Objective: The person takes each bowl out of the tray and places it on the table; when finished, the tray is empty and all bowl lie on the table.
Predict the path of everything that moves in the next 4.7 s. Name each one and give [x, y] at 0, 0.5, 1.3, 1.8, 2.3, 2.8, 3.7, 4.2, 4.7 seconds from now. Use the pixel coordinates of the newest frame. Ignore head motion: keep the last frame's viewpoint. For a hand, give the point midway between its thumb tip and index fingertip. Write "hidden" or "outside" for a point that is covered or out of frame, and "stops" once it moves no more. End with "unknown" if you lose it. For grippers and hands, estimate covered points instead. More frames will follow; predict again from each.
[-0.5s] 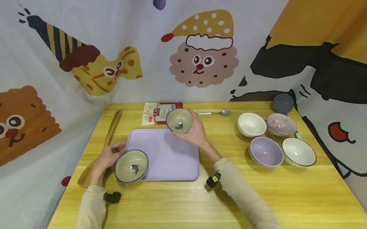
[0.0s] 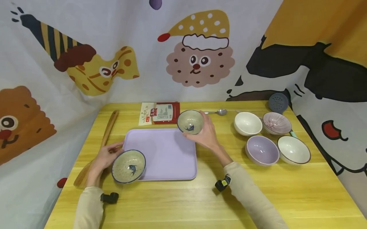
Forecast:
beige bowl with blue fish design: [190, 123] [205, 123] [216, 124] stops
right hand: [193, 122] [208, 122] [218, 124] [219, 122] [211, 118] [179, 123] [135, 166] [132, 167] [130, 165]

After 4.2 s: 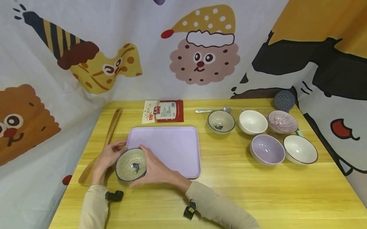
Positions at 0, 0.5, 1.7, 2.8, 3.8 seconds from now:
beige bowl with blue fish design: [132, 165] [133, 163] [157, 153] [193, 148] [222, 148]
right hand: [135, 165] [134, 164] [159, 154] [195, 149] [225, 150]

